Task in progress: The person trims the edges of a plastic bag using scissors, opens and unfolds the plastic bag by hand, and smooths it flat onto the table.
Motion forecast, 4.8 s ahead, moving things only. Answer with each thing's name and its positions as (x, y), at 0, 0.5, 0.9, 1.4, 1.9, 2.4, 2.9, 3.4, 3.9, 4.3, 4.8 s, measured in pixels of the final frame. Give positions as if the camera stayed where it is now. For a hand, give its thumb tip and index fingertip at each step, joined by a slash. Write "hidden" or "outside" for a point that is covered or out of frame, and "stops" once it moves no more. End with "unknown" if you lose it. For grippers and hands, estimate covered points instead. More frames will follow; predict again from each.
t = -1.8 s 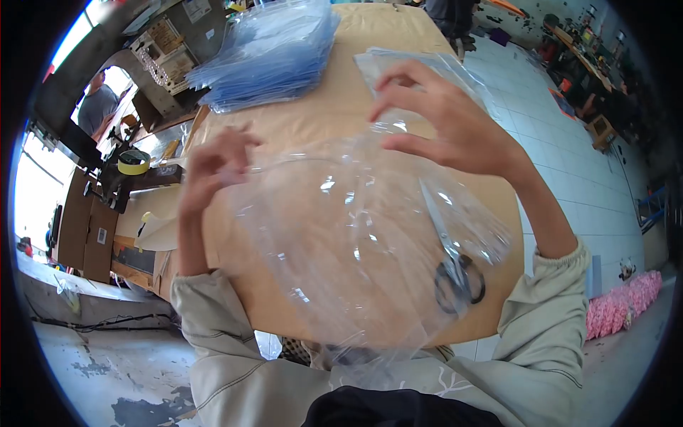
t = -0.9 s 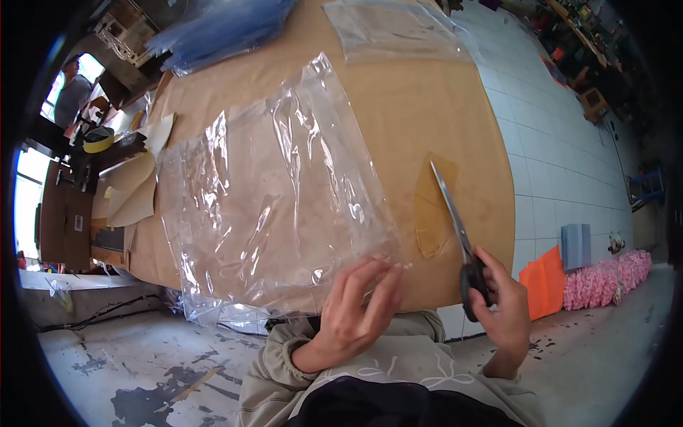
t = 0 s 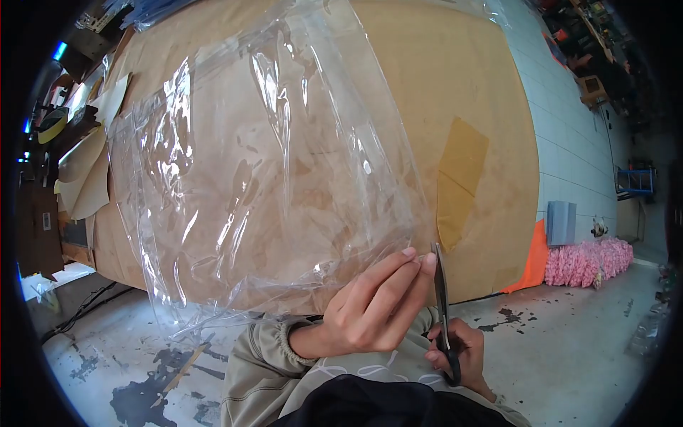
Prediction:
clear plastic bag: (261, 171) (264, 170) (265, 171) (259, 168) (259, 162) (255, 159) (265, 157) (277, 150) (276, 149) (278, 153) (281, 151)
black-handled scissors: (444, 315) (444, 312) (445, 312) (490, 169) (475, 143) (475, 143) (492, 162) (486, 271) (465, 293) stops
left hand: (401, 269)/(428, 257) (398, 271)/(432, 256) (396, 269)/(428, 255) (388, 273)/(416, 265) (390, 278)/(415, 262) (381, 284)/(414, 270) (411, 276)/(432, 268) (428, 268)/(442, 243) (421, 264)/(440, 247) stops
right hand: (418, 356)/(431, 337) (419, 353)/(432, 333) (422, 352)/(435, 332) (497, 229)/(519, 204) (440, 269)/(444, 262) (519, 57)/(523, 54) (491, 222)/(513, 169) (461, 342)/(469, 310) (442, 337)/(456, 312) (440, 334)/(455, 311) (443, 339)/(458, 313)

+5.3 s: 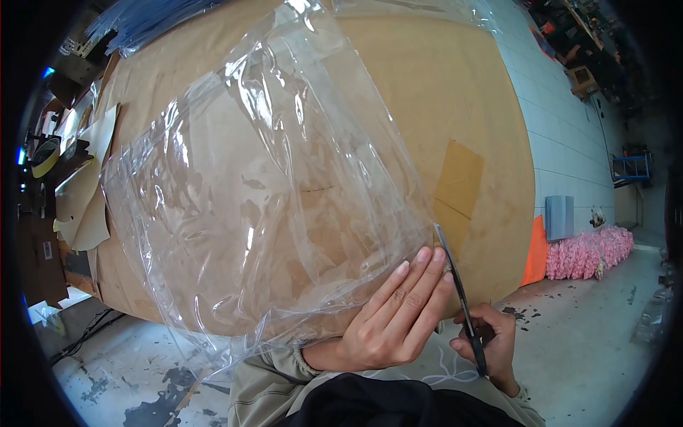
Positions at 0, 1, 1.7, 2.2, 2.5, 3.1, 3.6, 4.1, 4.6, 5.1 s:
clear plastic bag: (267, 190) (268, 190) (268, 190) (267, 189) (263, 192) (263, 180) (270, 175) (273, 166) (275, 173) (286, 175)
black-handled scissors: (464, 304) (463, 300) (463, 299) (535, 249) (475, 134) (462, 121) (462, 121) (462, 121) (467, 140) (469, 291)
left hand: (424, 292)/(439, 274) (431, 299)/(442, 282) (431, 302)/(441, 283) (429, 300)/(440, 286) (414, 288)/(419, 259) (408, 290)/(418, 254) (415, 290)/(425, 262) (414, 289)/(425, 263) (410, 294)/(428, 261) (437, 289)/(438, 250)
right hand: (444, 345)/(457, 320) (443, 343)/(454, 319) (440, 339)/(455, 316) (511, 287)/(529, 263) (490, 188)/(501, 161) (443, 189)/(449, 185) (422, 168)/(437, 141) (438, 210)/(427, 203) (490, 187)/(498, 144) (449, 348)/(462, 313)

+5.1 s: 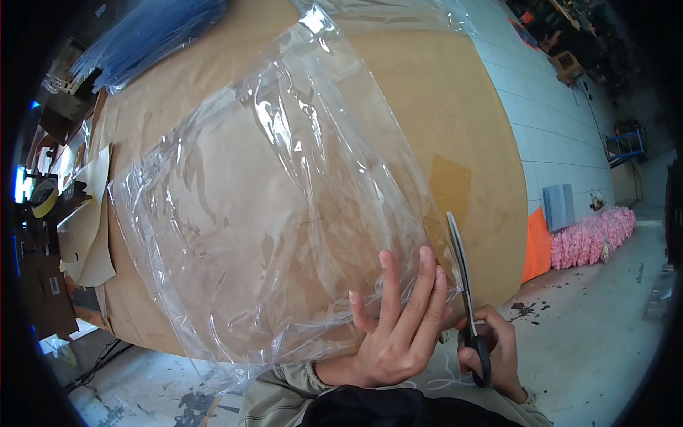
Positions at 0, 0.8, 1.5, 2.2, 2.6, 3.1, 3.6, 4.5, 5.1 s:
clear plastic bag: (277, 208) (279, 207) (276, 206) (268, 217) (266, 213) (264, 218) (241, 234) (252, 248) (245, 248)
black-handled scissors: (467, 301) (470, 300) (473, 297) (474, 206) stops
left hand: (435, 304)/(430, 268) (432, 303)/(435, 272) (431, 301)/(436, 274) (416, 314)/(421, 288) (419, 309)/(428, 291) (418, 307)/(428, 286) (370, 360)/(346, 365) (388, 322)/(436, 279) outside/(320, 368)
right hand: (452, 357)/(463, 322) (452, 348)/(466, 316) (455, 344)/(471, 315) (452, 244)/(452, 215) (441, 251)/(440, 242) (448, 87)/(452, 81) (393, 254)/(389, 187) (381, 214)/(370, 182) (332, 145)/(280, 97)

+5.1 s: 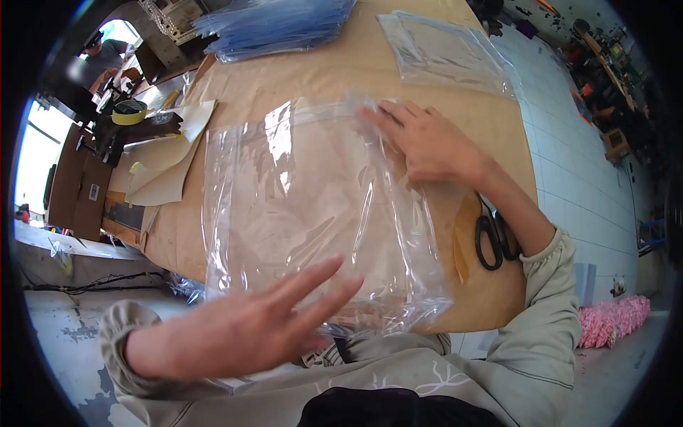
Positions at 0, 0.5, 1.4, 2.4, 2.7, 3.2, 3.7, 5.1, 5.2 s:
clear plastic bag: (315, 213) (321, 196) (328, 187) (347, 187) (354, 168) (335, 162) (336, 160) (342, 153) (341, 157)
left hand: (325, 353)/(364, 286) (374, 144)/(376, 133) (406, 124)/(418, 80) (268, 162)/(243, 121) (274, 113)/(288, 96) (255, 87)/(279, 99) (271, 95)/(277, 108) (283, 205)/(251, 161) (284, 211)/(253, 180)
right hand: (402, 160)/(375, 115) (397, 153)/(395, 120) (412, 140)/(415, 114) (434, 151)/(445, 110) (334, 78)/(336, 55) (312, 65)/(319, 61) (318, 62)/(324, 60) (333, 45)/(334, 49) (332, 45)/(334, 49)

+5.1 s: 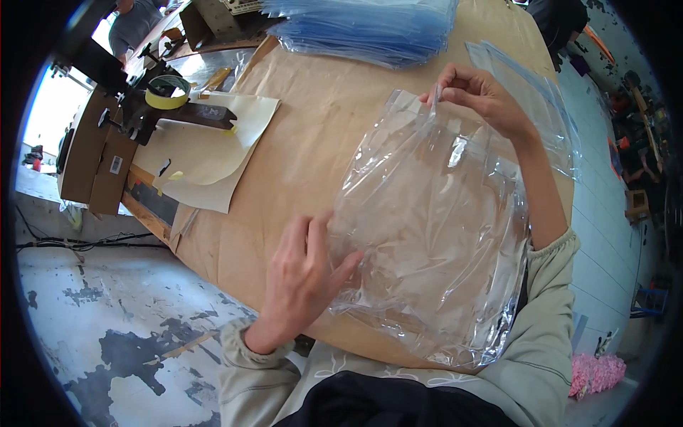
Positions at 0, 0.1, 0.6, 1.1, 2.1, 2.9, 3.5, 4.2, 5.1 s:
clear plastic bag: (429, 230) (429, 236) (437, 241) (434, 246) (430, 262) (403, 268) (387, 249) (432, 271) (429, 262)
left hand: (354, 258)/(329, 208) (355, 264)/(328, 230) (353, 267)/(346, 264) (345, 265)/(340, 248) (353, 255)/(347, 252) (285, 307)/(300, 299) (252, 214)/(262, 197) (464, 118)/(468, 96) (403, 361)/(446, 353)
right hand: (442, 93)/(440, 96) (443, 96)/(443, 99) (443, 89)/(441, 94) (417, 105)/(416, 109) (390, 125)/(391, 114) (382, 110)/(389, 109) (471, 159)/(474, 140) (463, 254)/(445, 233) (420, 184)/(419, 159)

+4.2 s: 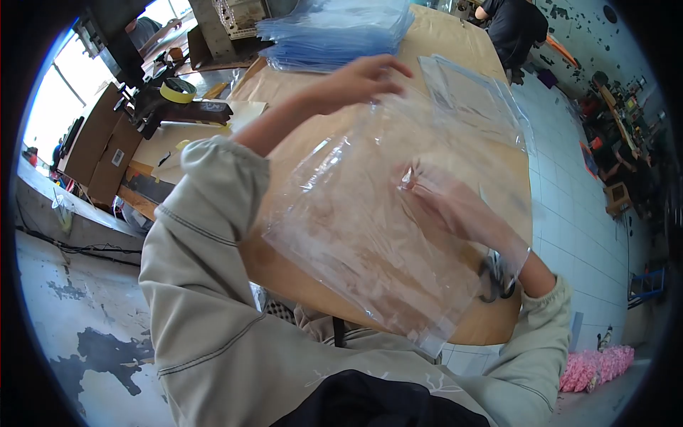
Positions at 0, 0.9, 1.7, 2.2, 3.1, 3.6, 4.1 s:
left hand: (399, 89)/(404, 78) (381, 321)/(424, 303) (378, 341)/(427, 302) (402, 327)/(437, 308) (278, 220)/(272, 185) (280, 218)/(272, 181) (275, 214)/(253, 165)
right hand: (420, 200)/(402, 185) (377, 154)/(374, 132) (373, 153)/(367, 133) (360, 173)/(334, 163) (353, 186)/(329, 191) (343, 239)/(313, 209) (346, 250)/(324, 230)

